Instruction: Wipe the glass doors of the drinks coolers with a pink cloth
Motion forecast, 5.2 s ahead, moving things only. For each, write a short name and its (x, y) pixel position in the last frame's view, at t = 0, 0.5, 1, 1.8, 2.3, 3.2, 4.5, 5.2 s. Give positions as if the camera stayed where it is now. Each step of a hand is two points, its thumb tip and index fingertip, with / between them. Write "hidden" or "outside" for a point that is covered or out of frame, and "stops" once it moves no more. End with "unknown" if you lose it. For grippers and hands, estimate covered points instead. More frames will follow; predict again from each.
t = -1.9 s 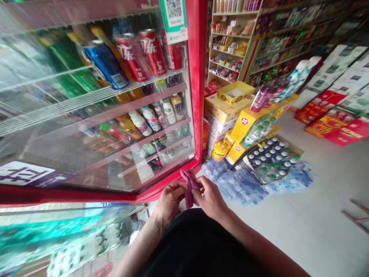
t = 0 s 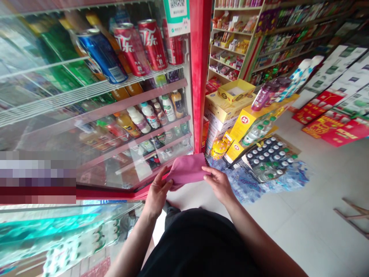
pink cloth: (187, 170) (188, 181) (163, 163) hidden hidden hidden hidden hidden
left hand: (175, 179)/(172, 170) (174, 186)/(173, 186) unknown
right hand: (203, 176)/(201, 167) (204, 176)/(203, 177) (182, 152)/(179, 152) unknown

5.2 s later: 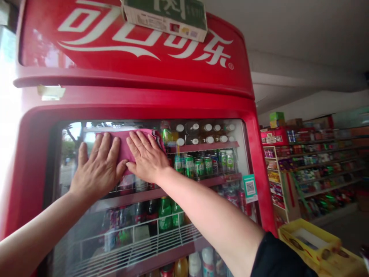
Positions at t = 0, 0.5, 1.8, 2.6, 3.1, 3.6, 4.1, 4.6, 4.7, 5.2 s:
pink cloth: (126, 148) (163, 144) (231, 140) (211, 161) (183, 167) (141, 171) (82, 189) (83, 203) (87, 203) (139, 198)
left hand: (126, 160)/(119, 136) (165, 156)/(165, 136) (233, 151)/(233, 135) (210, 174)/(211, 155) (182, 178)/(180, 158) (141, 183)/(136, 161) (86, 203)/(75, 177) (86, 226)/(78, 197) (94, 226)/(84, 198) (147, 218)/(138, 195)
right hand: (127, 161)/(128, 139) (165, 156)/(166, 135) (231, 152)/(232, 135) (209, 175)/(214, 156) (181, 179)/(184, 158) (139, 184)/(140, 157) (83, 205)/(80, 173) (81, 226)/(83, 193) (88, 227)/(89, 195) (138, 230)/(138, 194)

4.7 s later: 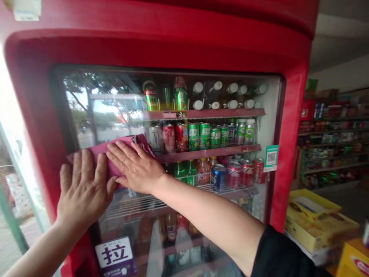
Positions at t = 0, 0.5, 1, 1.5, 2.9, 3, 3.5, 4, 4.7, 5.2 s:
pink cloth: (107, 159) (156, 159) (204, 154) (238, 153) (164, 181) (154, 182) (113, 194) (119, 205) (181, 194) (221, 181)
left hand: (118, 179)/(103, 154) (165, 177)/(156, 155) (206, 171)/(205, 151) (238, 167)/(241, 148) (164, 196)/(159, 177) (155, 197)/(149, 179) (110, 216)/(101, 195) (122, 223)/(111, 203) (182, 209)/(180, 193) (221, 196)/(224, 178)
right hand: (113, 179)/(107, 152) (157, 185)/(155, 155) (202, 173)/(203, 150) (233, 169)/(237, 147) (162, 199)/(163, 176) (153, 201)/(153, 177) (111, 216)/(102, 192) (122, 224)/(112, 202) (184, 214)/(181, 192) (222, 197)/(220, 178)

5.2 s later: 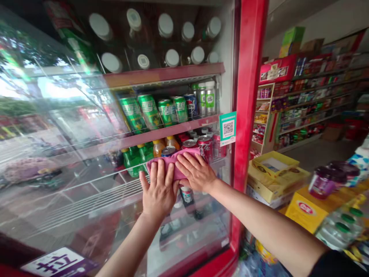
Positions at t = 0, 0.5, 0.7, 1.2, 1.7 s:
pink cloth: (175, 165) (201, 159) (207, 166) (171, 260) outside
left hand: (177, 180)/(172, 164) (198, 173)/(200, 157) (201, 179)/(206, 164) outside/(196, 275) outside
right hand: (177, 182)/(173, 163) (201, 170)/(198, 156) (210, 174)/(204, 164) outside outside

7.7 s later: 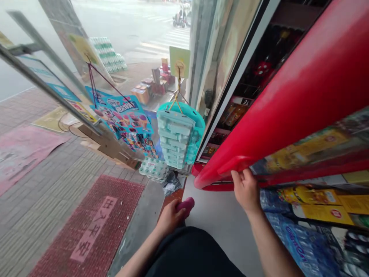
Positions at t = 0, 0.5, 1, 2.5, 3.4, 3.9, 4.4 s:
pink cloth: (186, 206) (193, 212) (220, 242) (267, 231) (362, 224) hidden hidden
red-framed glass cooler door: (311, 142) (359, 203) hidden outside stops
left hand: (188, 207)/(183, 208) (194, 215)/(191, 215) (221, 248)/(214, 241) (281, 218)/(265, 221) unknown
right hand: (233, 170)/(233, 170) (278, 265)/(270, 243) unknown

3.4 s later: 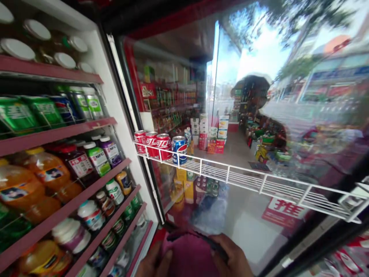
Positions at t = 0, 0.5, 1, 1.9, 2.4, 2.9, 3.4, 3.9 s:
pink cloth: (189, 255) (175, 118) (181, 107) (169, 86) (143, 71) (146, 68) (195, 54) (215, 53)
right hand: (213, 249)/(205, 242) (203, 107)/(200, 101) (195, 97)/(195, 98) (173, 100)/(170, 78) (146, 84)/(143, 63) (147, 80)/(145, 55) (197, 74)/(200, 40) (212, 73)/(220, 33)

